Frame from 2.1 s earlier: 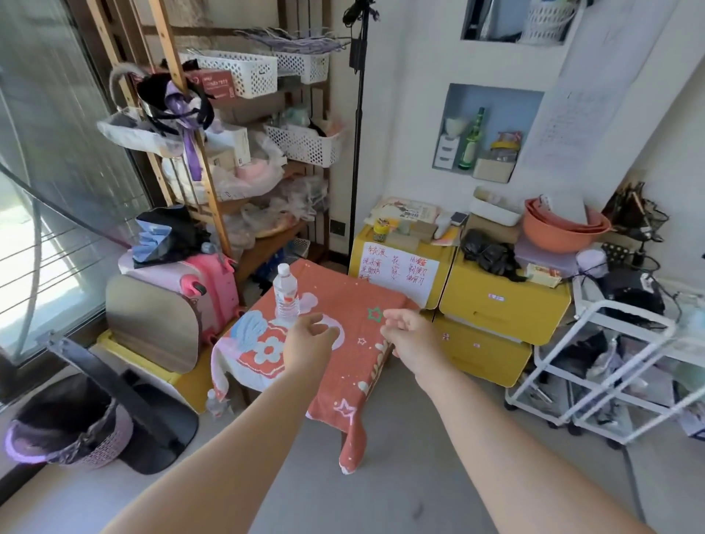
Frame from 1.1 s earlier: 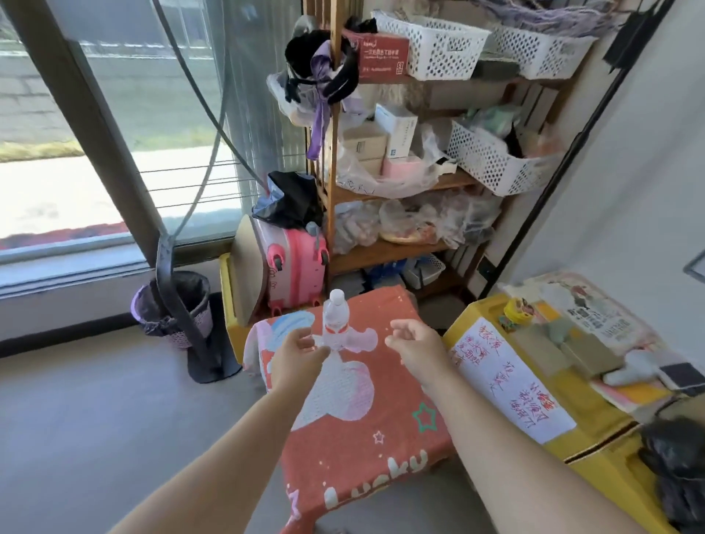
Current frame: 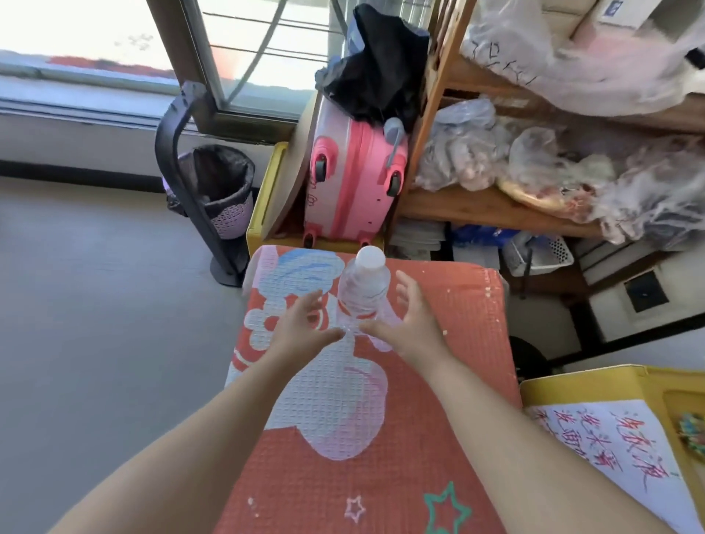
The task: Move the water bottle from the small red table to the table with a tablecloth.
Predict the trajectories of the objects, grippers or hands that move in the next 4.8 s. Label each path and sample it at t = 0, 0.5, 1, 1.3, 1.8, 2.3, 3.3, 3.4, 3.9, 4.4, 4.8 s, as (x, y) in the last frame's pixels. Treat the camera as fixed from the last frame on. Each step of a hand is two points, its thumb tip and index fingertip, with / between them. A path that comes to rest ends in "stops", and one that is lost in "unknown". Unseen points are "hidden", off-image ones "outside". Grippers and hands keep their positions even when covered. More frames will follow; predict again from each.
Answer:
clear water bottle with white cap: (363, 286) (366, 294) (354, 235) (264, 83) outside hidden hidden hidden hidden hidden outside
left hand: (347, 329)/(321, 289) (366, 335)/(365, 295) (354, 303)/(352, 262) (284, 193)/(281, 142) outside unknown
right hand: (356, 323)/(392, 268) (349, 320)/(365, 278) (330, 267)/(343, 207) (166, 41)/outside unknown

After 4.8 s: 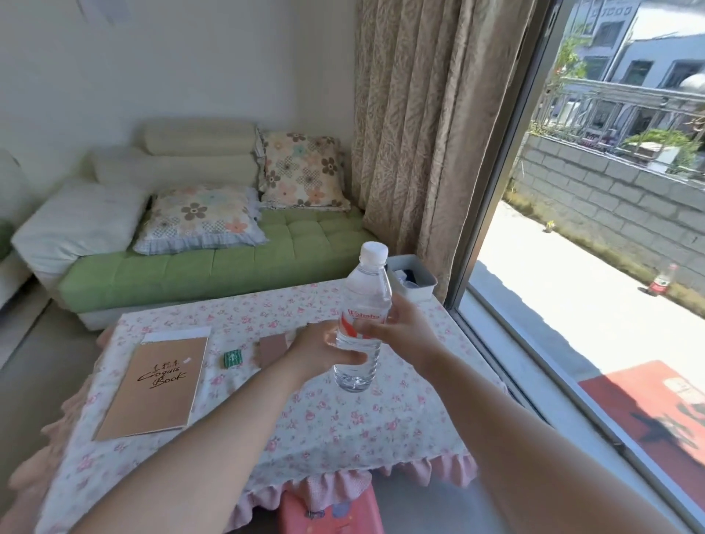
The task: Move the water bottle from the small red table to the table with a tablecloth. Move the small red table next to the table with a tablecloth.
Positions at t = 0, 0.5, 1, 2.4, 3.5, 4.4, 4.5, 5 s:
clear water bottle with white cap: (362, 317) (347, 267) (326, 248) (325, 291) (314, 292) stops
left hand: (370, 358)/(365, 329) (354, 296)/(348, 279) (331, 274)/(325, 262) (332, 304)/(322, 297) (316, 294)/(307, 288) (342, 279)/(338, 272) (352, 296)/(348, 287) (435, 383)/(437, 363)
right hand: (348, 328)/(360, 301) (341, 272)/(345, 252) (319, 253)/(326, 238) (324, 294)/(325, 283) (332, 285)/(337, 276) (374, 285)/(383, 280) (384, 305)/(394, 300) (497, 426)/(514, 415)

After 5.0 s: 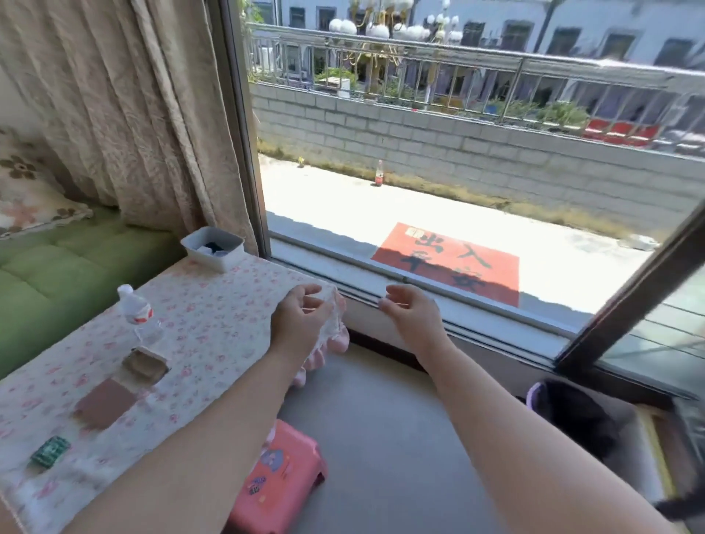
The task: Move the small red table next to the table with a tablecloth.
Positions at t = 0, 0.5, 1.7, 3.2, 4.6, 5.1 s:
left hand: (328, 297)/(322, 284) (441, 453)/(434, 416) unknown
right hand: (379, 300)/(385, 289) (527, 512)/(542, 486) unknown

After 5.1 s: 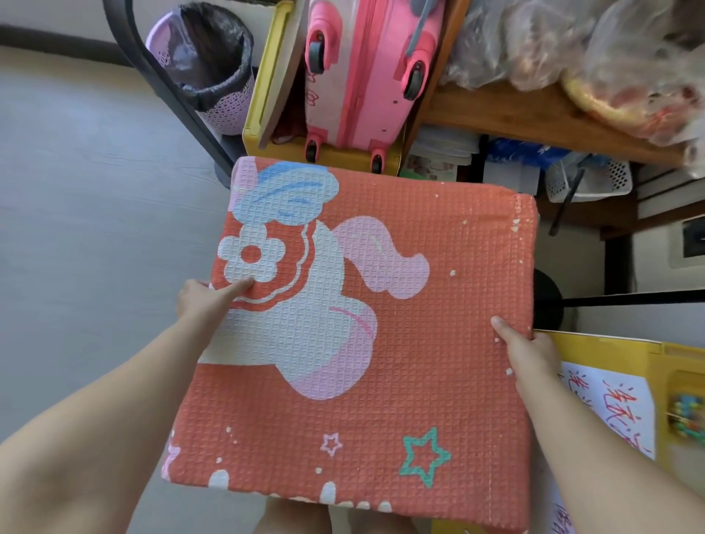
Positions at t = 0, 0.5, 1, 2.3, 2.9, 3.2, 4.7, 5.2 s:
small table with red cartoon cover: (367, 334) (289, 359) (74, 448) outside hidden hidden outside outside
left hand: (253, 275)/(232, 295) (114, 293)/(77, 329) outside unknown
right hand: (491, 316)/(498, 335) (461, 287)/(477, 312) (254, 254)/(318, 268) outside unknown

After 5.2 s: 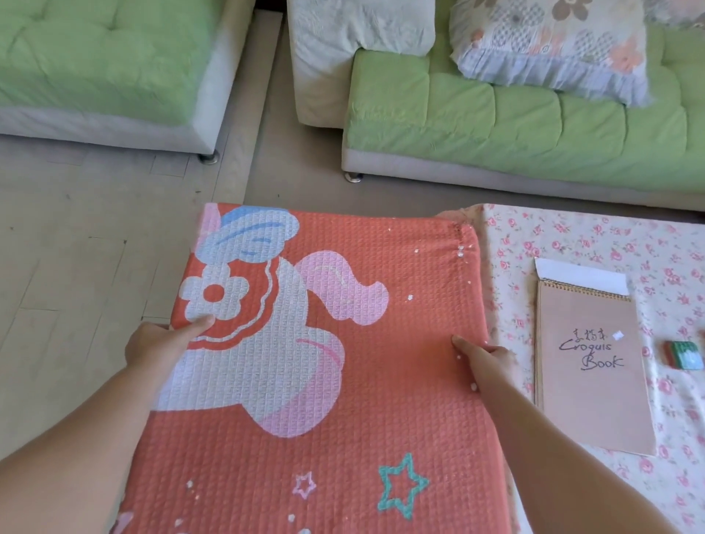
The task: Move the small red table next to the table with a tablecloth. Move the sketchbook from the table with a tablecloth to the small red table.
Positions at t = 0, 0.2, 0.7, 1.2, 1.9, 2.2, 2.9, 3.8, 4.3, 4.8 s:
small table with red cartoon cover: (325, 366) (337, 361) (338, 364) (341, 368) (332, 358) stops
left hand: (219, 315)/(199, 340) (238, 312)/(219, 335) (244, 320)/(228, 343) (246, 329)/(228, 347) (309, 342)/(271, 319) (402, 357)/(359, 319) outside/(632, 400) (641, 354)/(588, 338) (578, 337)/(536, 330) (560, 359)/(549, 362)
right hand: (453, 335)/(462, 352) (452, 329)/(467, 345) (447, 336)/(465, 349) (442, 346)/(468, 353) (439, 372)/(469, 350) (522, 408)/(552, 384) outside outside (667, 370)/(672, 359) (637, 379)/(630, 370)

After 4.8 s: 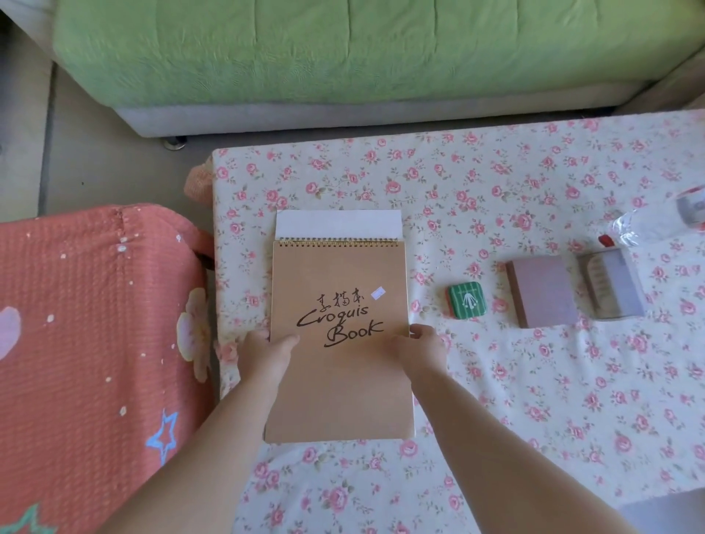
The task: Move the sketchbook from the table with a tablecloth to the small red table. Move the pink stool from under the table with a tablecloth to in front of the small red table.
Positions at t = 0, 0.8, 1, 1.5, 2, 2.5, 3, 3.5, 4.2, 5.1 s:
brown spiral sketchbook: (340, 336) (323, 353) (285, 360) outside outside outside outside outside stops
left hand: (299, 336)/(294, 340) (259, 354)/(259, 343) (204, 366)/(216, 353) outside outside outside outside outside outside outside
right hand: (397, 341)/(407, 328) (398, 349)/(408, 322) (376, 350)/(386, 313) (126, 395)/(155, 344) outside (3, 416)/(25, 387) (16, 423)/(59, 376) outside/(35, 383) outside outside

